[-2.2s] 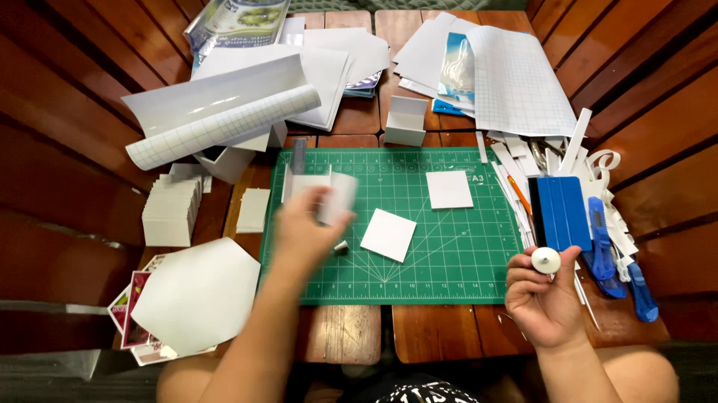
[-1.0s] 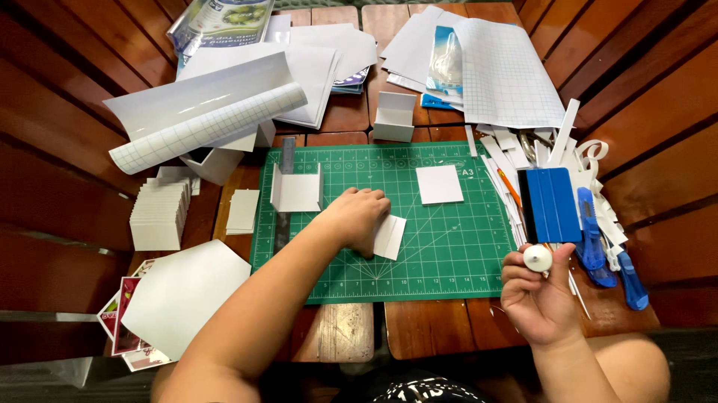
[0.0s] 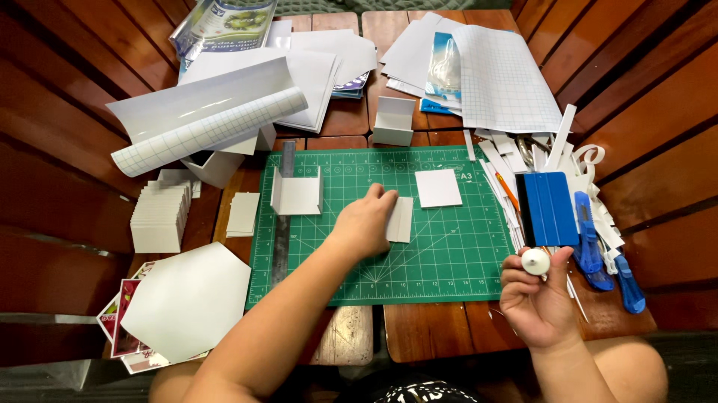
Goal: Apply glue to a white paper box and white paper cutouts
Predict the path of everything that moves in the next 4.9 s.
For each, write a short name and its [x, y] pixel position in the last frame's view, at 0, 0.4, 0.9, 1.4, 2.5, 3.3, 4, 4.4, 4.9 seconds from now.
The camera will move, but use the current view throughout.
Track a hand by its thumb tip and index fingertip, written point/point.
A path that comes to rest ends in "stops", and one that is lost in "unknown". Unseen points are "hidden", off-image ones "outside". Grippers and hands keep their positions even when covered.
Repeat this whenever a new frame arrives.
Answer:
white glue tube: [536, 263] [535, 262] [533, 263] [533, 263] [532, 262] [527, 259] [529, 262] [525, 262] [514, 240]
small off-white card: [394, 219] [390, 217] [390, 219] [391, 219] [389, 218] [229, 218] stops
left hand: [382, 249]/[393, 201] [375, 236]/[381, 207] [382, 242]/[385, 208] [380, 244]/[385, 205] [382, 247]/[382, 208] [344, 199]/[313, 175] [408, 235]/[367, 181] [393, 230]/[393, 198] [385, 225]/[374, 213]
right hand: [568, 250]/[532, 252] [569, 249]/[533, 252] [568, 250]/[531, 254] [567, 251]/[530, 254] [565, 249]/[530, 253] [559, 246]/[522, 251] [563, 249]/[528, 254] [560, 250]/[524, 253] [531, 231]/[505, 230]

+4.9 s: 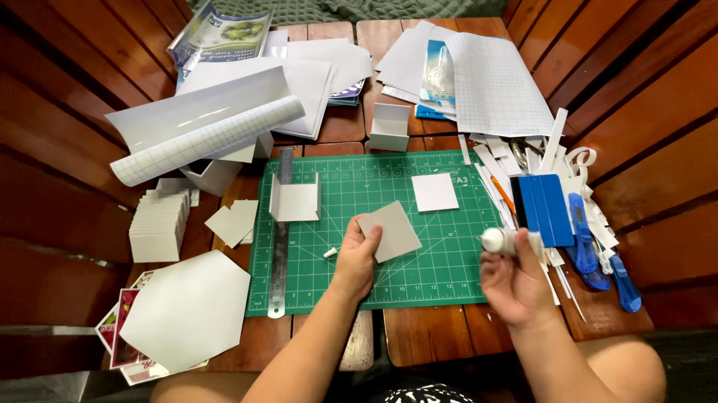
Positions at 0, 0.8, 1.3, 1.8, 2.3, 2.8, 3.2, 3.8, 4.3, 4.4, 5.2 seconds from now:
white glue tube: [510, 242] [477, 225] [474, 227] [470, 228] [473, 229] [475, 230] [482, 232] [490, 233] [494, 234] [496, 234] [504, 237]
white square card: [389, 232] [412, 246] [409, 246] [407, 247] [407, 247] [408, 247] stops
left hand: [382, 229]/[371, 218] [405, 253]/[404, 250] stops
right hand: [527, 232]/[501, 232] [452, 223]/[455, 216] [439, 226]/[448, 218] [435, 228]/[444, 219] [437, 227]/[447, 220] [440, 228]/[450, 222] [448, 229]/[457, 223] [455, 230]/[463, 225] [462, 231]/[471, 227] [462, 232]/[472, 227] [471, 231]/[480, 228]

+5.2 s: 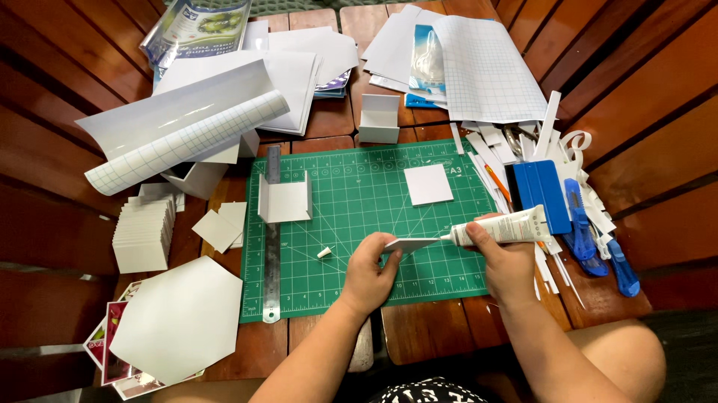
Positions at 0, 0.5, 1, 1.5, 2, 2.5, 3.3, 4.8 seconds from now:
white glue tube: [501, 228] [503, 228] [501, 230] [492, 232] [490, 228] [477, 222] [474, 226] [491, 224]
white square card: [409, 243] [411, 243] [402, 238] [357, 222] [386, 233] [403, 248] [403, 249] [409, 250]
left hand: [402, 251]/[399, 248] [400, 250]/[398, 248] [399, 252]/[386, 237] [355, 232]/[342, 221] [385, 230]/[381, 226] [408, 254]/[410, 249] stops
right hand: [467, 224]/[477, 220] [470, 225]/[480, 221] [503, 218]/[491, 222] [508, 218]/[485, 228] [502, 215]/[478, 221] [448, 224]/[451, 214] [440, 230]/[448, 218] [455, 224]/[462, 217]

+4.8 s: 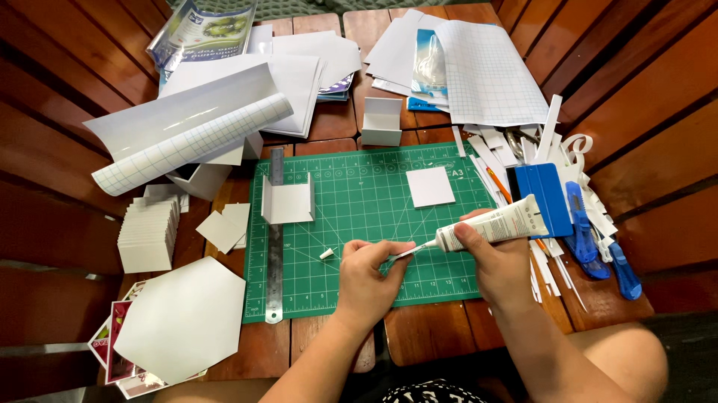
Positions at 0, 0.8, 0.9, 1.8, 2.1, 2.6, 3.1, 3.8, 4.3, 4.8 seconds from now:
white glue tube: [492, 226] [502, 225] [503, 225] [511, 224] [512, 224] [506, 229] [509, 229] [506, 235] [510, 230] [499, 227]
white square card: [411, 251] [411, 249] [411, 249] [414, 247] [414, 248] [414, 250] [415, 253] [414, 255] [414, 257] [379, 198]
left hand: [407, 258]/[411, 254] [405, 257]/[410, 253] [405, 257]/[410, 253] [406, 256]/[410, 252] [404, 256]/[410, 251] [403, 259]/[409, 255] [404, 263]/[410, 261] [409, 263]/[411, 259] [412, 263]/[412, 261] [379, 190]/[369, 171]
right hand: [456, 226]/[463, 219] [466, 221]/[473, 216] [467, 222]/[473, 217] [477, 220]/[485, 215] [477, 219]/[485, 214] [463, 232]/[476, 219] [463, 235]/[466, 221] [463, 254]/[473, 230] [466, 249]/[470, 230] [530, 218]/[491, 222]

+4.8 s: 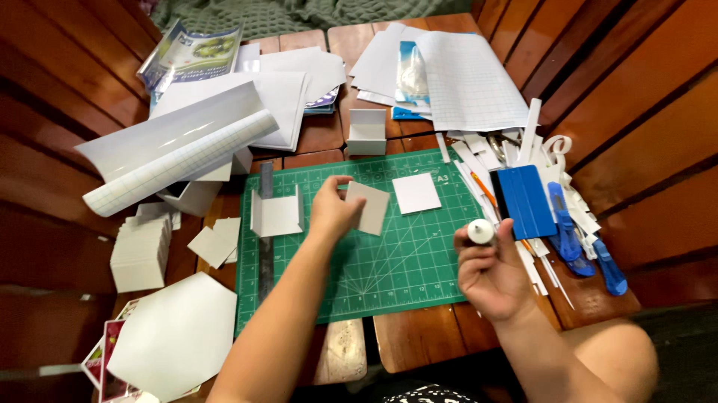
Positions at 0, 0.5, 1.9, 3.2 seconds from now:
white glue tube: [481, 232] [491, 231] [292, 333] [375, 330]
small white glue cap: hidden hidden [317, 268] [375, 293]
left hand: [365, 201]/[355, 182] [361, 193]/[347, 168] [283, 321]/[312, 303] [380, 348]/[401, 324]
right hand: [510, 221]/[474, 227] [521, 219]/[480, 226] [322, 273]/[316, 266] [386, 290]/[380, 282]

